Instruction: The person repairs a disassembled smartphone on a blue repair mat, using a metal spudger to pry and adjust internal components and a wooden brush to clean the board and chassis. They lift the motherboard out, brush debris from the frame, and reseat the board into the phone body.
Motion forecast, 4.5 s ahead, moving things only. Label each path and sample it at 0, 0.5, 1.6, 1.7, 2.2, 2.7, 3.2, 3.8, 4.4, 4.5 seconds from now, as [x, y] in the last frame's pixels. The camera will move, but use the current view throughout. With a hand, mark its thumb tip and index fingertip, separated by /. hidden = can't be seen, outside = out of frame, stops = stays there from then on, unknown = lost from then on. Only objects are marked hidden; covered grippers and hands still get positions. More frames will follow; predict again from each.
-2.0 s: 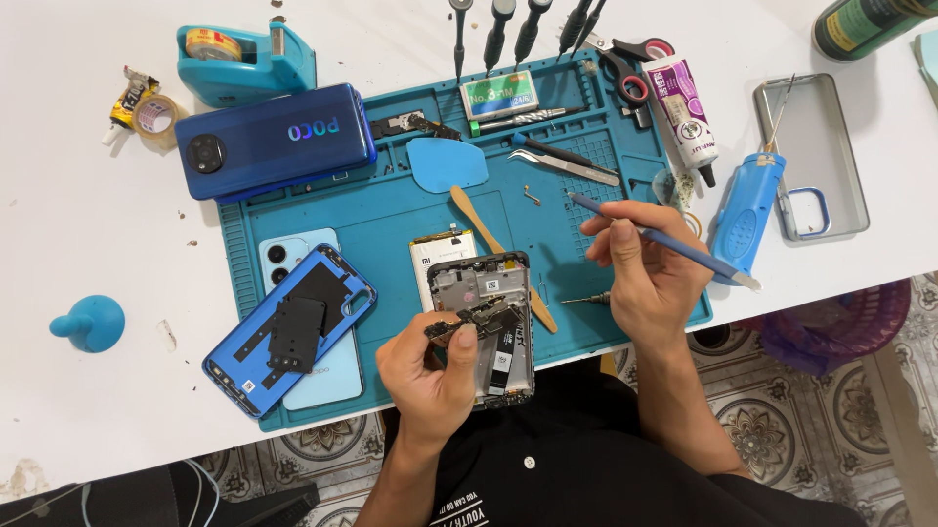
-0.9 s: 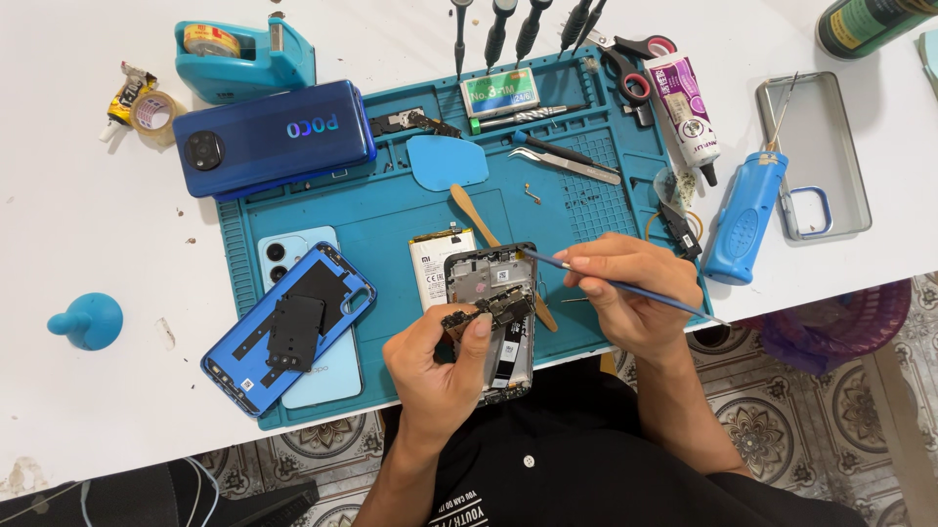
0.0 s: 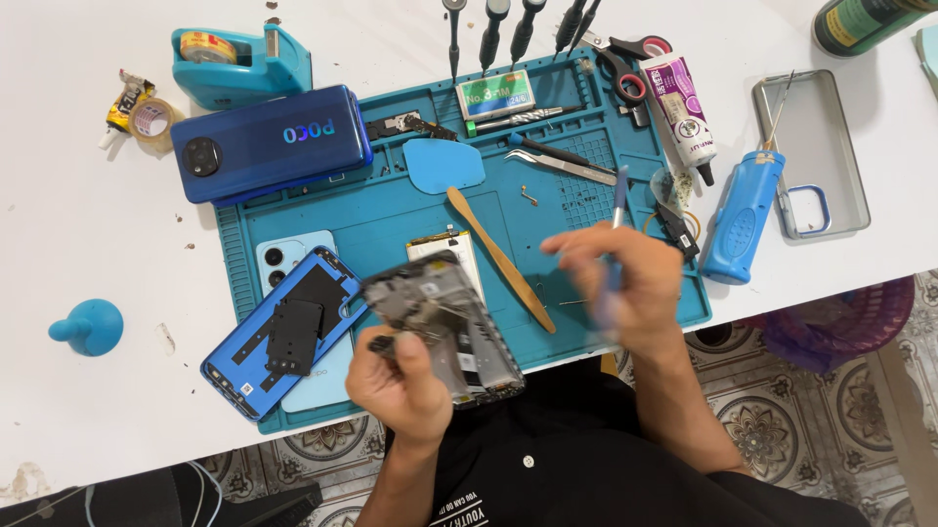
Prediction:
open phone chassis: [447, 328] [472, 328] [484, 329] [484, 329] [485, 320] [486, 320] [485, 325] [482, 344] [492, 335] [494, 335]
phone motherboard: [418, 326] [457, 328] [477, 333] [476, 335] [482, 318] [483, 318] [477, 337] [469, 363] [488, 352] [492, 351]
blue metal spudger: [613, 252] [563, 265] [666, 256] [657, 255] [686, 259] [676, 258] [670, 254] [675, 265] [682, 264] [686, 266]
wooden brush: [501, 259] [494, 242] [594, 266] [578, 267] [616, 254] [596, 245] [593, 243] [599, 286] [594, 275] [598, 272]
left hand: [410, 337]/[418, 350] [451, 332]/[446, 337] [473, 335]/[463, 341] [474, 336]/[464, 336] [480, 322]/[469, 324] [481, 321]/[470, 320] [475, 340]/[464, 337] [463, 369]/[458, 360] [491, 360]/[477, 345] [497, 358]/[481, 344]
right hand: [569, 260]/[570, 250] [523, 288]/[543, 275] [617, 232]/[648, 258] [605, 231]/[643, 261] [658, 212]/[667, 264] [646, 204]/[655, 260] [636, 200]/[650, 255] [642, 228]/[646, 267] [646, 225]/[656, 275] [650, 223]/[660, 276]

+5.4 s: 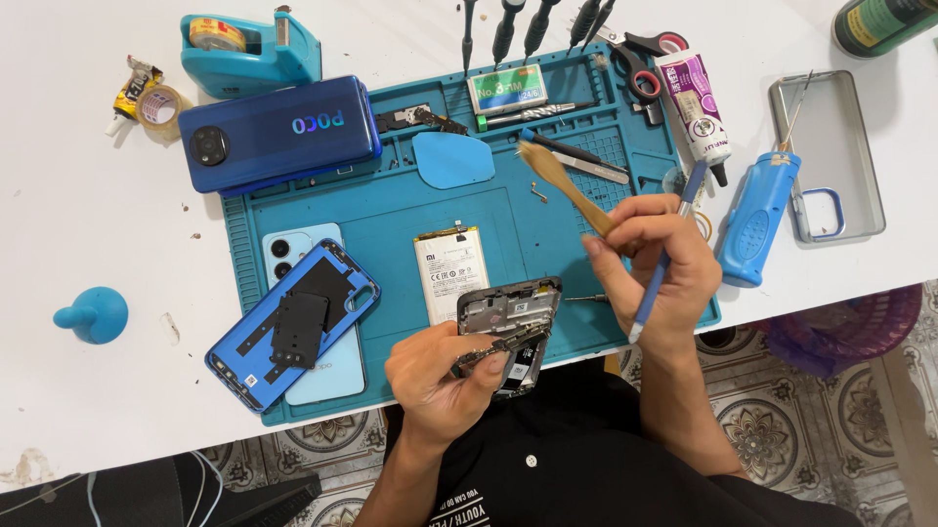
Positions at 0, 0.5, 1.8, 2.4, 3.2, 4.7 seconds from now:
open phone chassis: [509, 332] [510, 333] [490, 332] [508, 335] [482, 331] [486, 335]
phone motherboard: [503, 344] [504, 340] [481, 338] [503, 332] [468, 332] [476, 343]
blue metal spudger: [667, 253] [678, 270] [719, 267] [722, 267] [736, 266] [722, 265]
wooden brush: [579, 202] [564, 238] [607, 263] [602, 269] [618, 263] [613, 269]
left hand: [505, 351]/[487, 343] [503, 344]/[488, 339] [478, 346]/[470, 339] [506, 341]/[493, 336] [465, 339]/[456, 337] [475, 352]/[466, 344]
right hand: [592, 242]/[619, 234] [619, 257]/[626, 242] [669, 250]/[685, 278] [669, 254]/[687, 282] [687, 255]/[705, 282] [675, 257]/[695, 286]

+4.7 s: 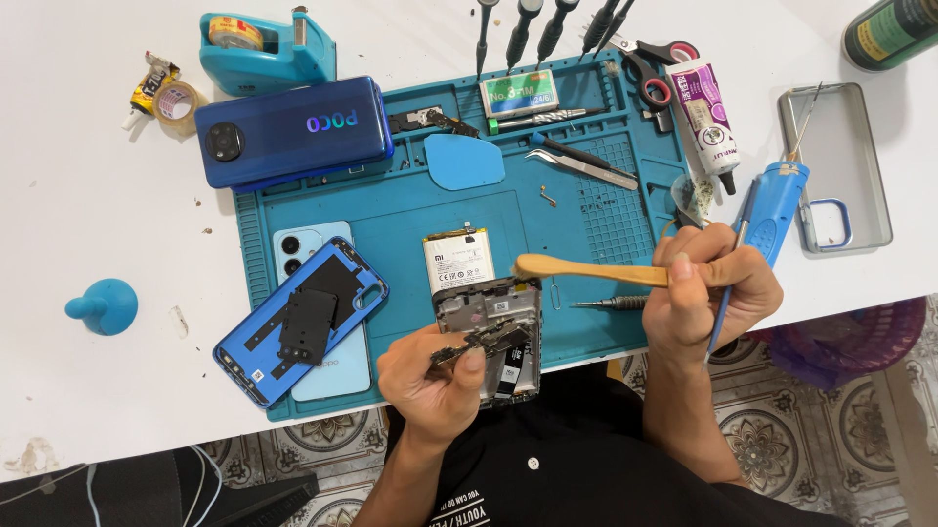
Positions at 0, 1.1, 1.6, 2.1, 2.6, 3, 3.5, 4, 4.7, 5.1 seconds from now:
open phone chassis: [492, 335] [524, 331] [515, 331] [482, 335] [466, 335] [461, 335] [469, 336] [452, 336] [441, 338] [421, 339]
phone motherboard: [482, 343] [524, 327] [514, 324] [462, 326] [440, 325] [434, 326] [442, 328] [422, 326] [412, 331] [384, 338]
blue metal spudger: [730, 271] [699, 279] [709, 274] [718, 275] [713, 281] [716, 280] [718, 281] [687, 272] [650, 287] [640, 284]
wooden brush: [620, 272] [575, 286] [591, 270] [599, 264] [595, 278] [594, 292] [599, 291] [568, 285] [545, 304] [538, 327]
left hand: [481, 351]/[472, 344] [529, 334]/[515, 329] [511, 333]/[498, 331] [451, 329]/[449, 345] [421, 333]/[425, 353] [417, 336]/[420, 359] [426, 338]/[428, 359] [403, 338]/[410, 363] [390, 345]/[404, 359] [362, 352]/[377, 335]
right hand: [683, 262]/[702, 290] [629, 272]/[654, 292] [652, 256]/[675, 283] [667, 257]/[688, 285] [663, 264]/[683, 290] [666, 271]/[685, 296] [671, 262]/[693, 293] [638, 263]/[668, 289] [596, 295]/[638, 311] [589, 307]/[636, 322]

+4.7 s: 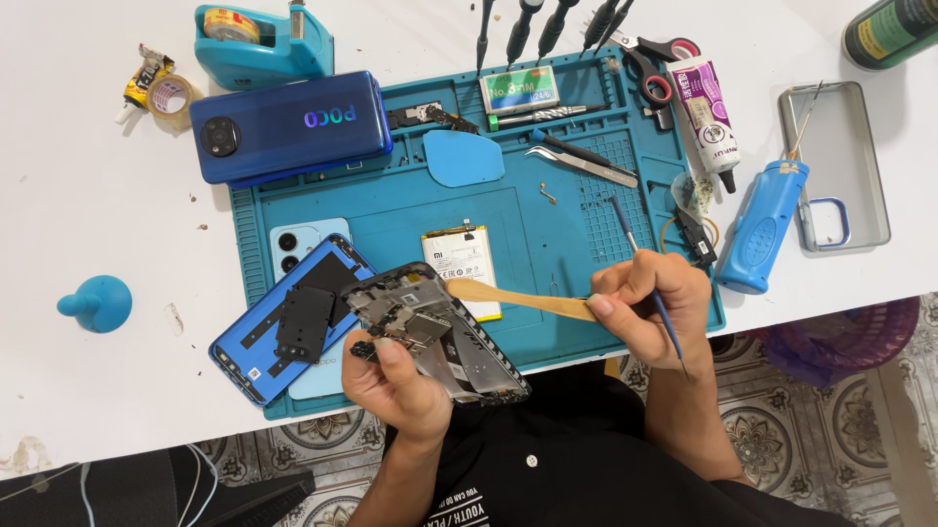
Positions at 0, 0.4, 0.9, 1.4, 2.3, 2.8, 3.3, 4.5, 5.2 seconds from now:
open phone chassis: [440, 337] [419, 337] [448, 347] [426, 343] [432, 335] [396, 325] [403, 311] [465, 330] [468, 330]
phone motherboard: [410, 329] [382, 336] [415, 335] [387, 340] [395, 333] [359, 332] [368, 321] [442, 322] [439, 316]
blue metal spudger: [651, 287] [640, 283] [628, 280] [608, 289] [603, 287] [598, 289] [602, 288] [603, 285] [599, 278]
wooden brush: [545, 303] [538, 326] [537, 303] [526, 315] [524, 306] [516, 313] [516, 305] [538, 291] [534, 284]
left hand: [388, 343]/[402, 358] [360, 350]/[375, 333] [397, 345]/[408, 361] [368, 355]/[391, 345] [378, 345]/[398, 346] [342, 354]/[351, 328] [360, 344]/[366, 328] [423, 337]/[430, 330] [420, 328]/[428, 327]
right hand: [596, 294]/[638, 311] [589, 306]/[637, 321] [569, 293]/[609, 300] [554, 311]/[591, 312] [555, 304]/[589, 308] [549, 312]/[583, 316] [555, 309]/[592, 315] [562, 297]/[593, 306] [560, 295]/[588, 303]

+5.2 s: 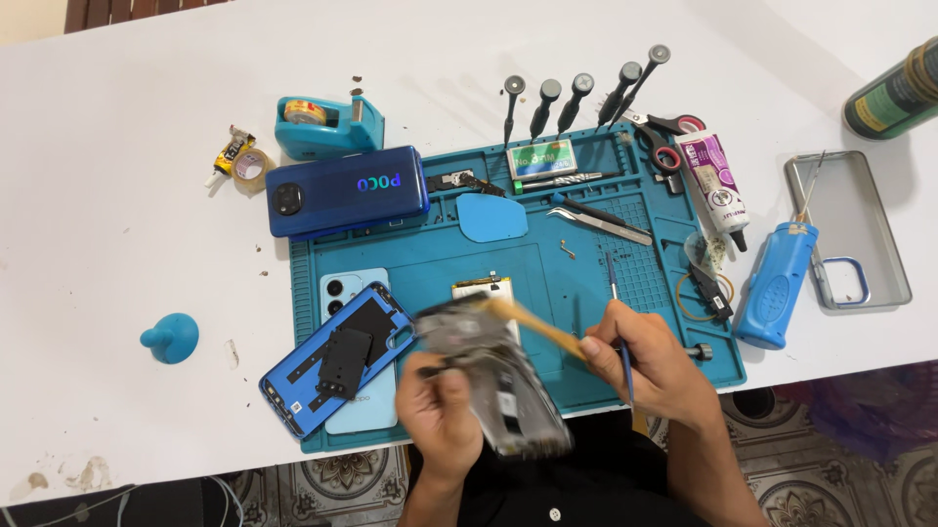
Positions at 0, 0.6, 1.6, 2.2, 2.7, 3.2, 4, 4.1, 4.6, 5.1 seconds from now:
open phone chassis: [494, 378] [538, 390] [538, 381] [545, 387] [547, 387] [544, 383] stops
phone motherboard: [467, 363] [528, 375] [535, 356] [547, 361] [548, 339] [544, 332] [577, 347] [580, 347] [578, 355] [605, 344]
blue metal spudger: [620, 331] [639, 324] [643, 325] [638, 336] [640, 320] [629, 320] [682, 330] [683, 330] [648, 325] [692, 330]
wooden brush: [557, 335] [596, 343] [588, 223] stops
left hand: [449, 373]/[457, 373] [518, 385]/[511, 388] [527, 364]/[523, 368] [544, 369]/[534, 375] [539, 367]/[514, 316] [533, 361]/[502, 300] [549, 365]/[512, 300] [551, 368]/[515, 302] [557, 372]/[553, 336] [547, 362]/[531, 311]
right hand: [583, 346]/[610, 355] [600, 307]/[623, 329] [565, 381]/[611, 357] [556, 395]/[619, 374] [556, 373]/[613, 355] [555, 370]/[612, 355] [570, 379]/[641, 355] [568, 386]/[642, 354] [556, 401]/[612, 355] [579, 379]/[643, 350]

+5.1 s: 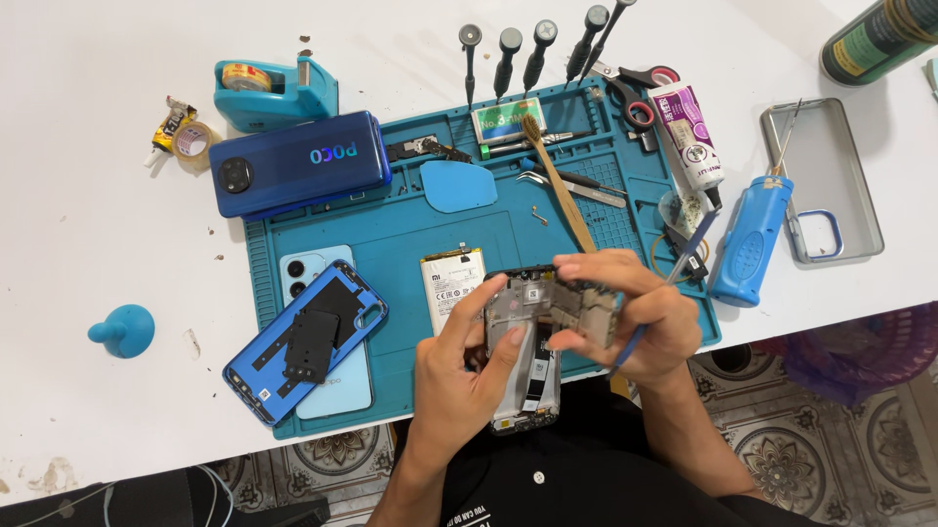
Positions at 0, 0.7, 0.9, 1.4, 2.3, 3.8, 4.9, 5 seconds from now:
open phone chassis: [525, 350] [532, 348] [532, 348] [527, 354] [515, 353] [500, 309] [507, 357] [510, 353]
phone motherboard: [577, 310] [549, 310] [536, 299] [527, 305] [511, 299] [460, 266] [490, 307] [495, 306]
blue metal spudger: [664, 291] [631, 285] [628, 286] [617, 298] [608, 298] [606, 317] [576, 315] [582, 318]
left hand: [521, 332]/[503, 280] [551, 362]/[508, 274] [553, 362]/[507, 273] [539, 352]/[499, 281] [495, 324]/[465, 272] [469, 291]/[471, 266] [485, 312]/[489, 320] [484, 314]/[491, 323]
right hand: [552, 346]/[616, 314] [523, 341]/[594, 311] [521, 331]/[592, 308] [520, 341]/[588, 327] [519, 333]/[585, 323] [526, 324]/[584, 338] [530, 325]/[512, 299] [528, 330]/[518, 299]

